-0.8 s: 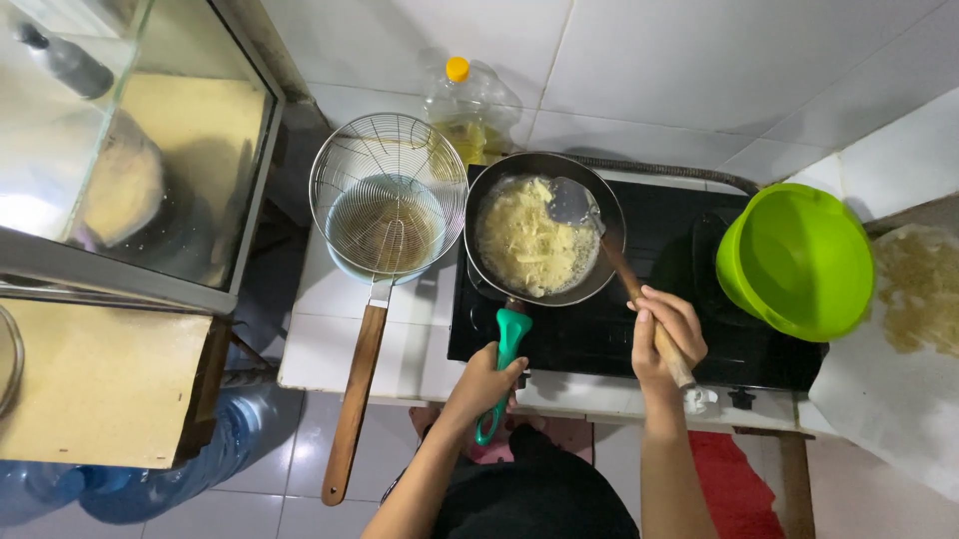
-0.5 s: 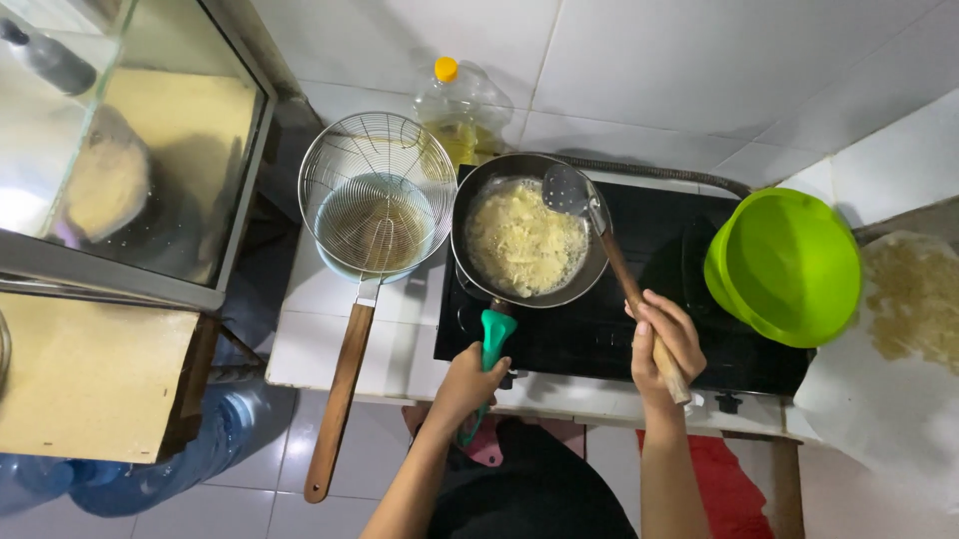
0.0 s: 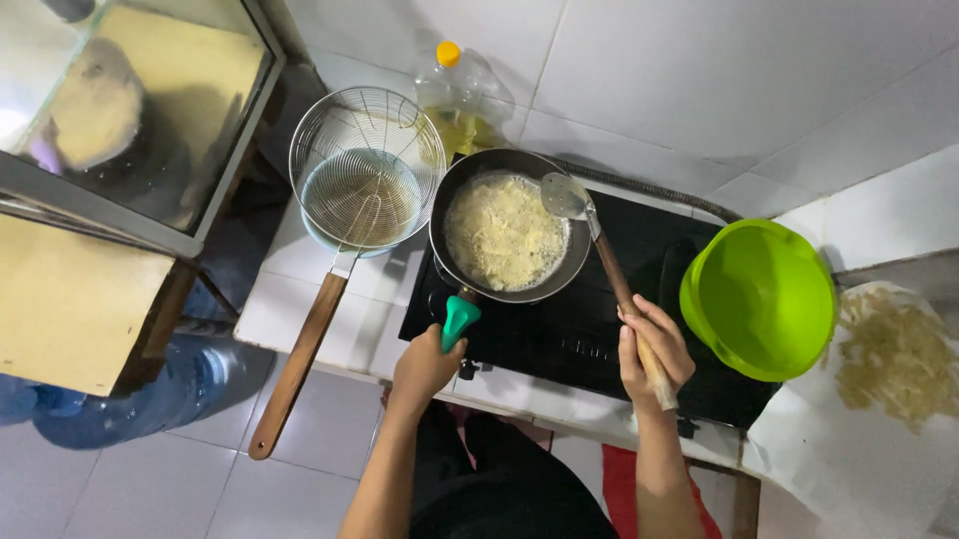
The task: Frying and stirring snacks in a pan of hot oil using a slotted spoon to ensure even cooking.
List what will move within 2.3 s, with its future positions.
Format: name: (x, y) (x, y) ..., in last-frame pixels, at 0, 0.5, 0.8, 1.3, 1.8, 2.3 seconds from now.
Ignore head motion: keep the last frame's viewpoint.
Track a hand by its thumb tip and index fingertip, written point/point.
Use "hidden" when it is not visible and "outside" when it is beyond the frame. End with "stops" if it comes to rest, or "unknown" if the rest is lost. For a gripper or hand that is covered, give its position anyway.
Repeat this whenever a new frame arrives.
left hand: (467, 343)/(442, 335) (482, 357)/(462, 355) (497, 363)/(477, 360) (497, 364)/(476, 361) (498, 364)/(487, 369) (497, 360)/(486, 366)
right hand: (627, 324)/(625, 316) (623, 314)/(622, 308) (621, 311)/(620, 306) (632, 318)/(629, 314) (647, 318)/(643, 312) (627, 305)/(623, 301)

